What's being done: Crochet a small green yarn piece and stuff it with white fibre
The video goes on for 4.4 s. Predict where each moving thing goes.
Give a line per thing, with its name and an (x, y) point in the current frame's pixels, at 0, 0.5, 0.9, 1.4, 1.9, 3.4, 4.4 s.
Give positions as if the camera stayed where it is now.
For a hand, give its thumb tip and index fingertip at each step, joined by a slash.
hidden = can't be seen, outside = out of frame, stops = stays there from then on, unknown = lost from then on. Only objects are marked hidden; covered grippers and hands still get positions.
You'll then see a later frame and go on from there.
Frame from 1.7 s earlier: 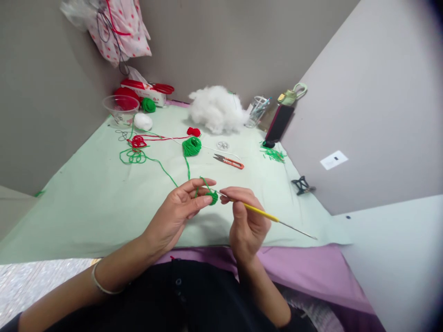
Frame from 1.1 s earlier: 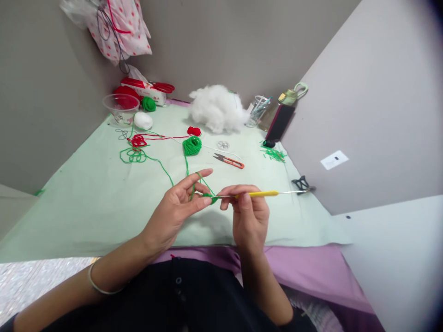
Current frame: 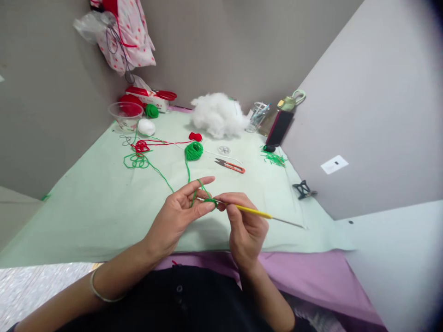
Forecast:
yellow-handled crochet hook: (253, 211) (249, 204) (249, 198) (256, 197) (249, 228) (262, 207) (257, 201)
left hand: (218, 203)/(215, 177) (215, 197)/(214, 179) (216, 201)/(216, 184) (214, 201)/(216, 187) (215, 199)/(218, 185) (212, 202)/(217, 187) (218, 204)/(219, 183)
right hand: (224, 205)/(216, 197) (229, 197)/(220, 195) (234, 195)/(224, 195) (240, 196)/(228, 200) (226, 211)/(219, 204) (238, 203)/(227, 200) (240, 198)/(229, 199)

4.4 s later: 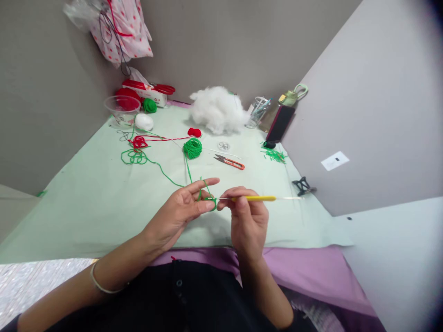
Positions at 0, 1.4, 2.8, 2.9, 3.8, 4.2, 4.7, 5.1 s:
yellow-handled crochet hook: (258, 198) (252, 211) (242, 227) (266, 210) (251, 210) (244, 201) (252, 194) (261, 210)
left hand: (218, 201)/(219, 179) (220, 196)/(223, 181) (218, 196)/(219, 180) (214, 193)/(218, 180) (212, 199)/(216, 178) (212, 205)/(214, 180) (211, 201)/(213, 181) (208, 202)/(212, 183)
right hand: (240, 195)/(229, 196) (230, 201)/(223, 196) (224, 206)/(219, 197) (238, 200)/(230, 194) (229, 200)/(220, 196) (228, 197)/(220, 198) (240, 191)/(229, 196) (234, 204)/(220, 203)

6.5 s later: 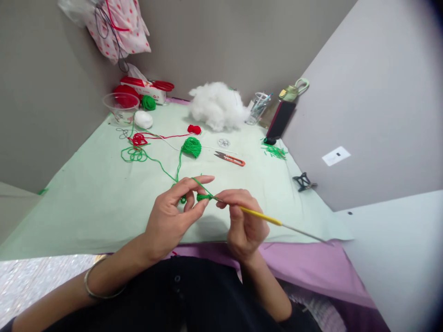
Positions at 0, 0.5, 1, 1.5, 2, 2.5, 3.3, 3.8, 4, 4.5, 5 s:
yellow-handled crochet hook: (261, 216) (263, 206) (225, 231) (252, 196) (259, 201) (256, 197) (250, 194) (259, 201) (228, 231) (249, 199) (246, 194)
left hand: (208, 199)/(213, 181) (209, 190)/(211, 172) (214, 192)/(215, 178) (214, 194)/(217, 180) (209, 195)/(212, 180) (208, 191)/(211, 174) (212, 192)/(216, 180) (210, 195)/(214, 180) (212, 195)/(209, 173) stops
right hand: (233, 205)/(221, 202) (237, 197)/(226, 194) (213, 204)/(207, 196) (229, 191)/(220, 189) (234, 196)/(222, 193) (235, 193)/(223, 191) (229, 189)/(221, 188) (233, 197)/(221, 194) (212, 207)/(204, 199) (223, 193)/(214, 190) (228, 191)/(220, 189)

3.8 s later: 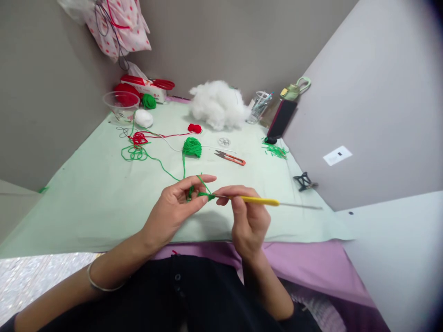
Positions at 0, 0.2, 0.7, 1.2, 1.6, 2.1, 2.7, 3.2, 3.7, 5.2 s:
yellow-handled crochet hook: (260, 200) (228, 230) (250, 198) (247, 193) (255, 186) (256, 212) (252, 208) (251, 186) (223, 231) (252, 194)
left hand: (210, 194)/(214, 179) (212, 194)/(210, 172) (215, 193)/(212, 170) (213, 191)/(213, 172) (210, 194)/(214, 175) (211, 190)/(215, 176) (211, 187)/(218, 177) (213, 195)/(217, 178) (214, 193)/(213, 173) (217, 196)/(215, 170)
right hand: (233, 196)/(222, 193) (213, 206)/(204, 198) (224, 192)/(215, 188) (229, 190)/(220, 188) (242, 185)/(229, 189) (227, 199)/(218, 192) (228, 196)/(220, 189) (238, 185)/(228, 188) (214, 205)/(205, 199) (231, 191)/(222, 190)

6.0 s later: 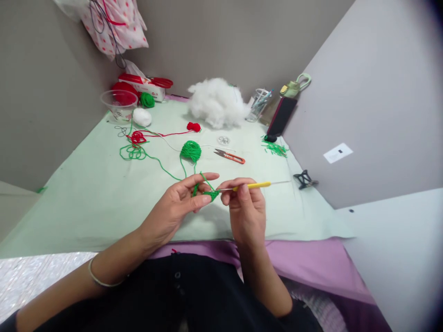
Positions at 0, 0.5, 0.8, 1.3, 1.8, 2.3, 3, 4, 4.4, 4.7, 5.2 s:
yellow-handled crochet hook: (254, 185) (245, 225) (264, 203) (244, 212) (253, 187) (252, 222) (262, 193) (244, 198) (261, 197) (258, 200) (258, 201)
small green crochet piece: (212, 196) (207, 193) (207, 192) (211, 196) (212, 196) (208, 196) (215, 195) (203, 196) (206, 199) stops
green yarn ball: (191, 151) (191, 151) (191, 154) (190, 155) (190, 155) (191, 155) (188, 160) stops
left hand: (215, 194)/(218, 175) (215, 195)/(211, 170) (209, 189)/(214, 173) (212, 190)/(217, 177) (213, 195)/(217, 176) (213, 199)/(216, 182) (217, 195)/(218, 169) (207, 193)/(204, 191) (209, 193)/(206, 191) (207, 193)/(204, 192) (207, 195)/(204, 195)
right hand: (241, 183)/(229, 186) (219, 206)/(210, 198) (237, 195)/(226, 192) (223, 198)/(216, 191) (238, 185)/(229, 187) (223, 208)/(213, 199) (240, 190)/(228, 186) (220, 189)/(212, 186) (239, 190)/(229, 186) (237, 194)/(225, 192) (236, 196)/(225, 192)

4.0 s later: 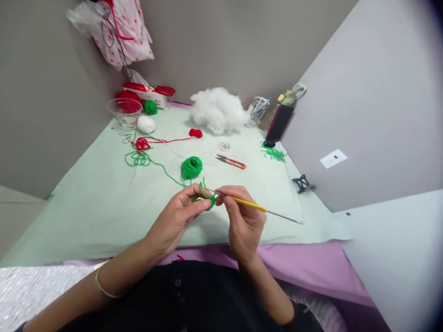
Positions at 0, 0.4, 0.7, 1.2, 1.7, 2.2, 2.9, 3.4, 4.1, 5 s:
yellow-handled crochet hook: (249, 204) (265, 203) (263, 206) (263, 207) (264, 211) (263, 219) (265, 219) (264, 221) (255, 220) (228, 241)
small green crochet piece: (210, 202) (213, 205) (212, 206) (211, 207) (212, 208) (214, 209) (214, 209) (214, 208) (220, 212) (213, 203)
left hand: (214, 199)/(211, 197) (216, 199)/(212, 197) (214, 199)/(211, 199) (214, 201)/(211, 201) (214, 201)/(212, 201) (217, 203)/(213, 203) (217, 203)/(213, 204) (217, 203)/(213, 203) (225, 206)/(219, 176) (221, 205)/(212, 175)
right hand: (226, 196)/(219, 193) (244, 196)/(235, 192) (242, 201)/(232, 199) (241, 202)/(231, 199) (240, 204)/(229, 200) (235, 210)/(227, 206) (238, 210)/(229, 205) (235, 211)/(228, 207) (230, 211)/(223, 206) (217, 215)/(210, 208)

